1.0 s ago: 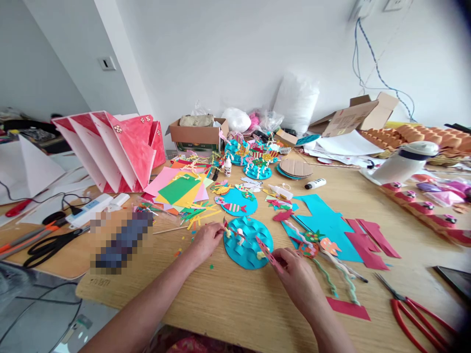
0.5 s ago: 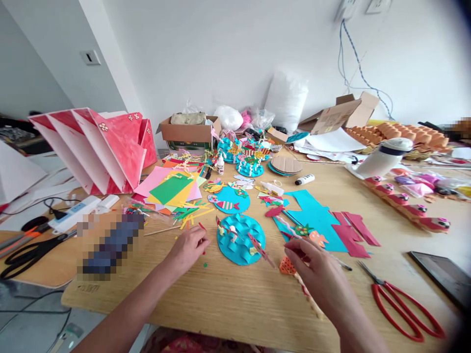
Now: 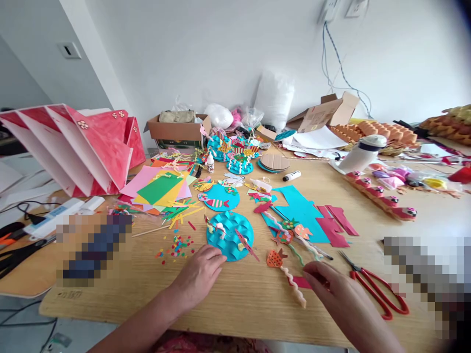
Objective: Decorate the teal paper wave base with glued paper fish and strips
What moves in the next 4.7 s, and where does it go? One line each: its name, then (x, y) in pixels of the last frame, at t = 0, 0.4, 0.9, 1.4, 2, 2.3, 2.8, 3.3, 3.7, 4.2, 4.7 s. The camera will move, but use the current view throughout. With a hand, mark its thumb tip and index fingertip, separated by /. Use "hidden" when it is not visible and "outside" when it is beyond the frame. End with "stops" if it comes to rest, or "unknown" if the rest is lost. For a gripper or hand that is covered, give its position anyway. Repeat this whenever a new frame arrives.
pink spotted paper fish on a pipe cleaner: (247, 244) (246, 244) (239, 241) (248, 246) (250, 238) (250, 237) (251, 236) (253, 235) (253, 237) (253, 239) (253, 241)
left hand: (218, 265)/(228, 263) (228, 264)/(236, 260) (233, 263)/(241, 257) (234, 261)/(240, 256) (235, 260)/(238, 259) (235, 260)/(239, 258) (235, 260)/(239, 258) stops
right hand: (303, 273)/(303, 279) (257, 257)/(255, 263) (241, 248)/(240, 252) (241, 245)/(239, 252) (244, 243)/(239, 245) (244, 243)/(238, 239) stops

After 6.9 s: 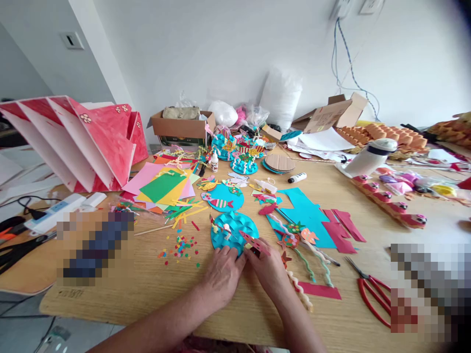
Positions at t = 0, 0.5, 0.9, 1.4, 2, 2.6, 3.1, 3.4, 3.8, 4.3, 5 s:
translucent white glue bottle: (267, 186) (267, 186) (267, 186) (267, 186) (267, 186) (267, 186) (277, 177) (298, 193) (316, 229) (289, 224) (272, 221)
pink spotted paper fish on a pipe cleaner: (254, 244) (260, 244) (263, 245) stops
left hand: (241, 263)/(245, 258) (239, 265)/(248, 257) (235, 270)/(244, 261) (227, 269)/(238, 259) (224, 270)/(234, 268) (202, 260)/(216, 256) (190, 241)/(198, 238) (196, 246)/(205, 243) (221, 265)/(233, 265) (224, 269)/(235, 266) (225, 270)/(233, 266)
right hand: (248, 248)/(244, 252) (250, 250)/(244, 247) (255, 253)/(253, 255) (264, 258)/(261, 257) (287, 207)/(284, 207) (270, 190)/(271, 187) (275, 183)/(279, 185) (296, 201)/(296, 201) (320, 233)/(316, 232) (290, 223)/(291, 223) (267, 223)/(269, 219)

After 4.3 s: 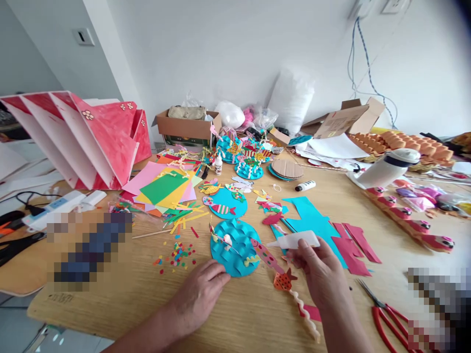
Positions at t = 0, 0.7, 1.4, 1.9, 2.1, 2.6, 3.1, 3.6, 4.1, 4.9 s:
translucent white glue bottle: (296, 240) (277, 234) (261, 221) (259, 222) (255, 223) (249, 224) (246, 225) (245, 226) (244, 227) (248, 224)
right hand: (298, 240)/(298, 238) (272, 236)/(273, 231) (254, 225)/(258, 221) (255, 227)/(257, 223) (251, 227)/(251, 224) (246, 228)/(246, 226) (243, 231)/(245, 229) (242, 231)/(244, 229) (239, 233)/(242, 230) (244, 231)/(246, 227)

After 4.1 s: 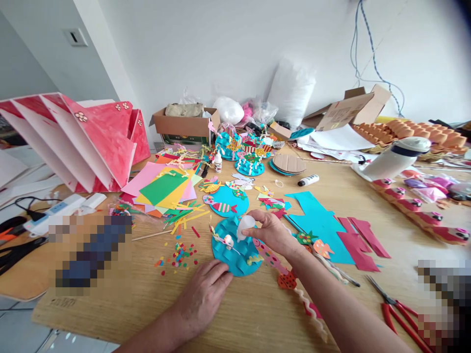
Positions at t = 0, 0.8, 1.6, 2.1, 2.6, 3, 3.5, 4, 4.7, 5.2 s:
translucent white glue bottle: (246, 226) (250, 222) (266, 230) (268, 234) stops
right hand: (241, 232)/(243, 229) (246, 230)/(248, 226) (262, 238)/(263, 233) (263, 242)/(264, 236) (261, 243)/(263, 239) (262, 244)/(263, 237) (261, 244)/(262, 240) (261, 243)/(261, 238) stops

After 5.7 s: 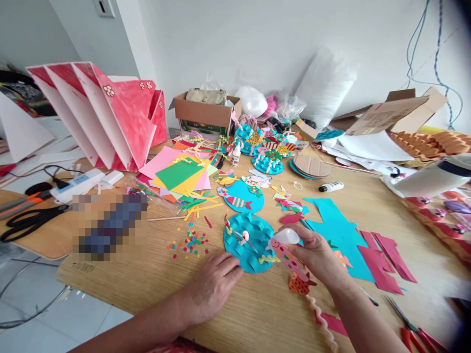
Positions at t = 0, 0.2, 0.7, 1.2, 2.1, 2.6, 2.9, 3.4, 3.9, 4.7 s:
translucent white glue bottle: (286, 237) (287, 239) (294, 233) (291, 218) (252, 208) (253, 211) (249, 212) stops
left hand: (237, 280)/(244, 275) (237, 280)/(244, 276) (230, 272)/(241, 268) (216, 243)/(227, 236) (221, 247)/(228, 239) (221, 246)/(229, 237) (222, 246)/(230, 237) (223, 246)/(230, 239) (222, 246)/(229, 239) (223, 249)/(231, 244)
right hand: (278, 245)/(277, 237) (279, 245)/(278, 237) (288, 238)/(286, 229) (288, 221)/(285, 212) (249, 214)/(247, 209) (250, 217)/(249, 212) (246, 219)/(245, 211) (243, 217)/(243, 212) stops

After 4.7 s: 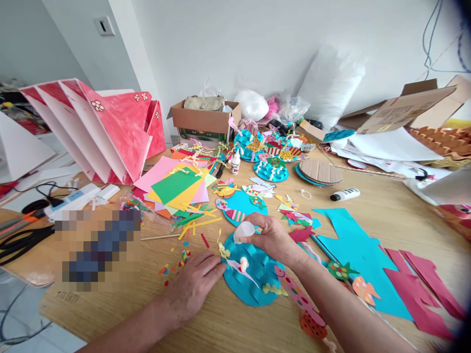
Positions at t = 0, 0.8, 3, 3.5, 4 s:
translucent white glue bottle: (244, 231) (245, 232) (308, 209) stops
left hand: (219, 276)/(230, 268) (229, 293)/(241, 284) (220, 270)/(230, 270) unknown
right hand: (238, 238)/(241, 234) (238, 238)/(241, 234) (326, 213)/(326, 210) (210, 259)/(206, 248) (223, 247)/(221, 247)

